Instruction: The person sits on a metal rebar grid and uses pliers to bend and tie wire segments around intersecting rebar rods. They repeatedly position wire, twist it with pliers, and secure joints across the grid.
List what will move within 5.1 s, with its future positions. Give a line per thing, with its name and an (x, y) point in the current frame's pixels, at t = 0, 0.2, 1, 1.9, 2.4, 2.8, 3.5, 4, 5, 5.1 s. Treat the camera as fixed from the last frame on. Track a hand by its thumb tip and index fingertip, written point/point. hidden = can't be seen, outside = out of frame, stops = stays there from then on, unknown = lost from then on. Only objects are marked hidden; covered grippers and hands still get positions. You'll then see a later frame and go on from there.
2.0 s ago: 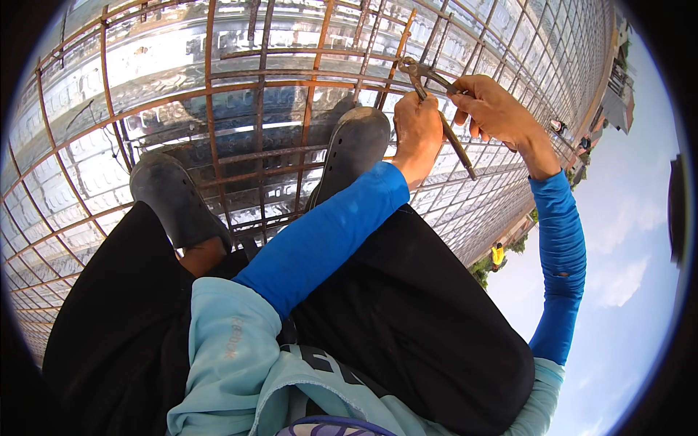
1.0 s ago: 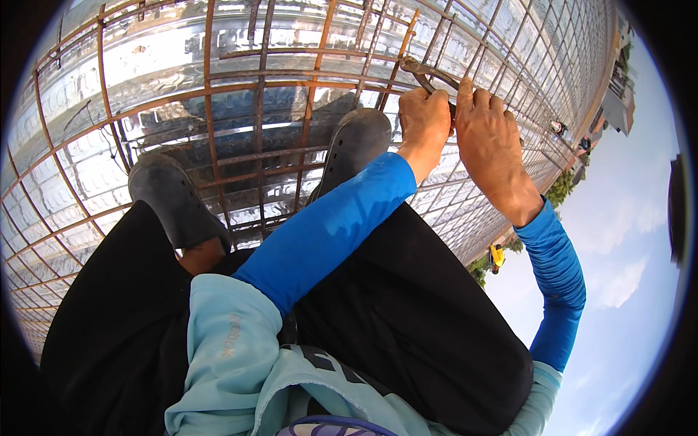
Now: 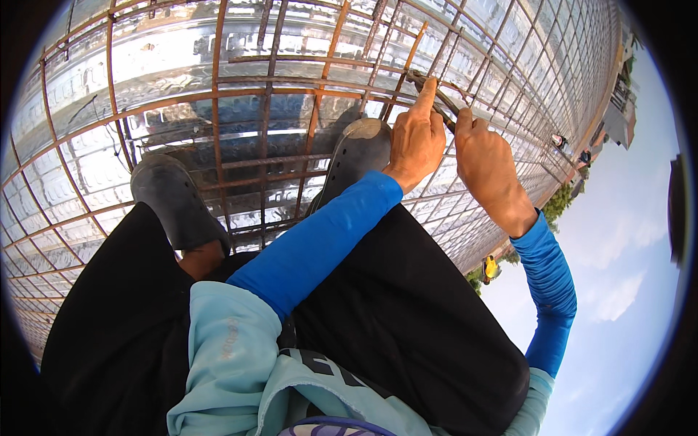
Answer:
long metal tying pliers: (445, 106) (440, 108) (448, 118) (455, 101) (452, 105) (450, 108) (464, 120) (444, 126) (439, 121) (438, 121)
thin tie wire: hidden hidden hidden hidden (416, 94) (416, 94) (427, 111) (410, 97) (404, 83) (402, 83)
left hand: (435, 114)/(428, 81) (428, 108)/(415, 98) (453, 93)/(443, 113) (465, 94)/(434, 106) (421, 95)/(428, 106) (420, 105)/(423, 113) (426, 114)/(421, 113) (415, 104)/(414, 110) (418, 91)/(416, 106) (416, 87)/(416, 108)
right hand: (466, 138)/(471, 118) (457, 143)/(463, 142) (461, 125)/(455, 148) (494, 137)/(500, 117) (473, 142)/(487, 143) (477, 142)/(484, 140) (482, 153)/(473, 130) (456, 162)/(450, 136) (438, 149)/(433, 175) (442, 145)/(437, 174)

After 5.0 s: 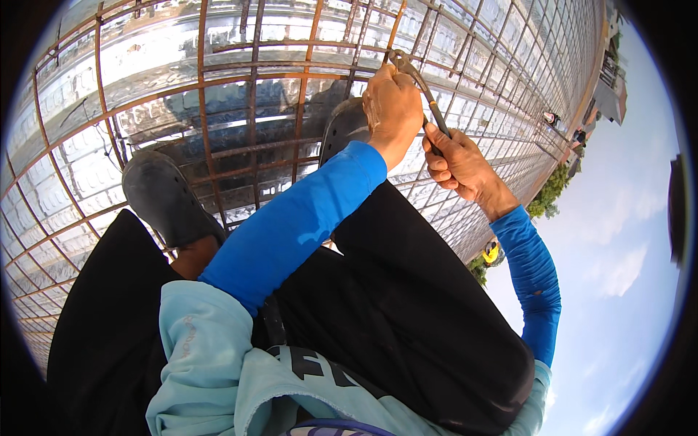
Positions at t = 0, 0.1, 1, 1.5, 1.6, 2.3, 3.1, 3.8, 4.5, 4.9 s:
long metal tying pliers: (426, 95) (426, 94) (422, 86) (432, 103) (431, 103) (435, 100) (434, 102) (422, 119) (477, 110) (452, 88)
thin tie wire: (388, 61) (386, 60) hidden hidden hidden hidden hidden hidden (423, 65) (425, 67)
left hand: (403, 67)/(403, 83) (400, 62)/(402, 85) (424, 85)/(427, 110) (425, 77)/(426, 96) (424, 78)/(425, 93) (434, 75)/(428, 98) (427, 71)/(423, 98) (418, 81)/(422, 108) (427, 74)/(413, 104) (426, 75)/(412, 98)
right hand: (429, 123)/(427, 149) (433, 118)/(430, 148) (444, 130)/(453, 118) (443, 117)/(438, 143) (440, 121)/(435, 145) (445, 134)/(459, 113) (432, 129)/(443, 144) (441, 132)/(438, 163) (498, 144)/(458, 123) (443, 118)/(456, 103)

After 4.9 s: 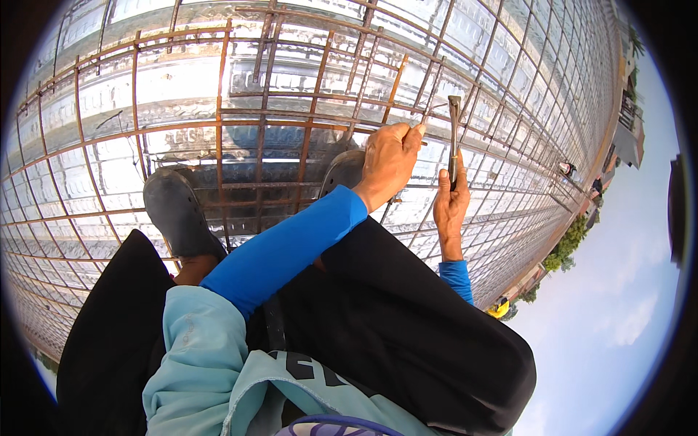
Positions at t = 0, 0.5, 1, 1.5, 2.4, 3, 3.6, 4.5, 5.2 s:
long metal tying pliers: (454, 140) (418, 142) (410, 131) stops
thin tie wire: (422, 120) (351, 138) (345, 139) (363, 153) (362, 159) (349, 140) (369, 151) (355, 144) (372, 155)
left hand: (422, 127)/(410, 150) (359, 145)/(341, 162) (344, 144)/(339, 158) (364, 163)/(357, 161) (365, 173)/(368, 173) (353, 151)/(355, 151) (353, 137)/(355, 134) (341, 123)/(345, 136) (367, 136)/(376, 142)
right hand: (442, 170)/(457, 154) (413, 165)/(435, 145) (365, 121)/(351, 119) (377, 123)/(367, 128) (376, 130)/(373, 140) (360, 138)/(356, 131) (384, 165)/(380, 170) (366, 159)/(373, 137) (388, 162)/(376, 174)

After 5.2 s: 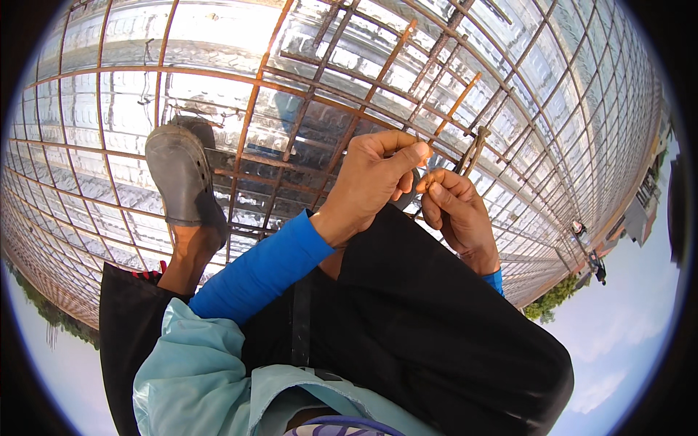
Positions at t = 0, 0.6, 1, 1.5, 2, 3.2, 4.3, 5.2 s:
thin tie wire: (421, 169) (405, 173) (395, 173) (389, 165) (380, 153) (378, 93) (377, 89) (366, 78)
left hand: (424, 147)/(430, 156) (407, 152)/(410, 155) (389, 150)/(395, 154) (375, 142)/(384, 146) (370, 122)/(375, 130) (343, 96)/(339, 96) (374, 100)/(367, 104) (359, 83)/(354, 88)
right hand: (435, 181)/(418, 189) (411, 187)/(397, 197) (398, 195)/(403, 189) (398, 174)/(393, 184) (384, 165)/(391, 157) (421, 103)/(421, 97) (391, 97)/(392, 89) (389, 103)/(380, 77)

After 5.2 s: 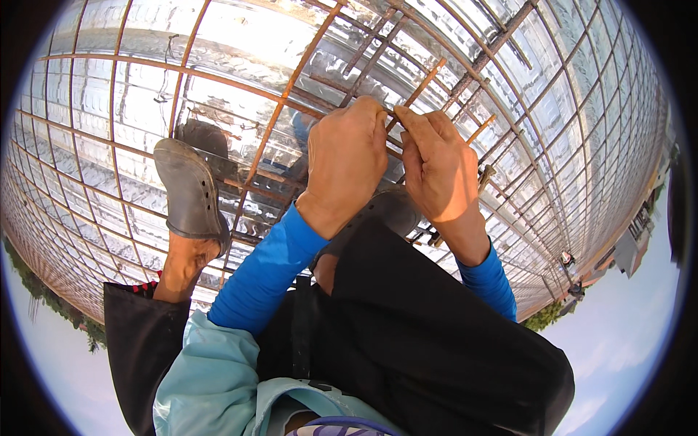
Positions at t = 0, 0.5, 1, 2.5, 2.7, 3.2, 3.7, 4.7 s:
thin tie wire: (389, 112) (388, 117) (355, 75) (357, 95) (357, 94) stops
left hand: (382, 116)/(376, 120) (375, 113)/(372, 118) (302, 89)/(298, 85) (339, 93)/(343, 85) (341, 89)/(343, 83) (347, 86)/(342, 81) (346, 89)/(342, 88) (347, 96)/(341, 91)
right hand: (408, 140)/(403, 113) (410, 144)/(405, 127) (413, 96)/(413, 95) (377, 100)/(365, 103) (380, 99)/(365, 104) (350, 137)/(350, 97) (299, 166)/(349, 103) (318, 170)/(332, 116)

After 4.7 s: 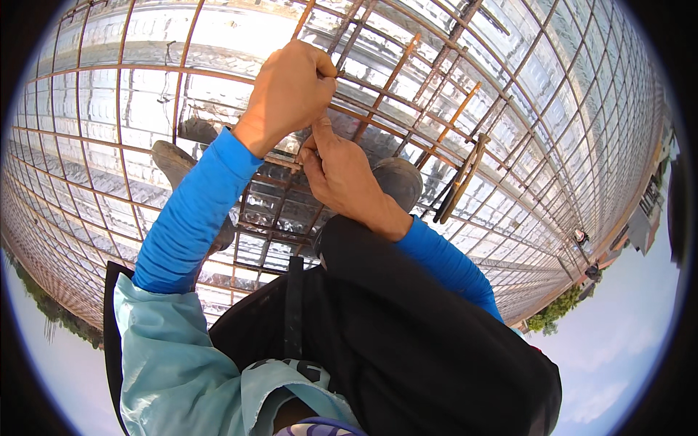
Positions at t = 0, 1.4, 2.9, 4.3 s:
thin tie wire: (337, 75) (334, 72) (320, 69) hidden
left hand: (333, 78)/(328, 75) (319, 80)/(318, 77) (305, 64)/(301, 66) (333, 80)/(329, 74)
right hand: (314, 151)/(321, 98) (348, 79)/(353, 76) (301, 126)/(330, 78) (284, 111)/(275, 104)

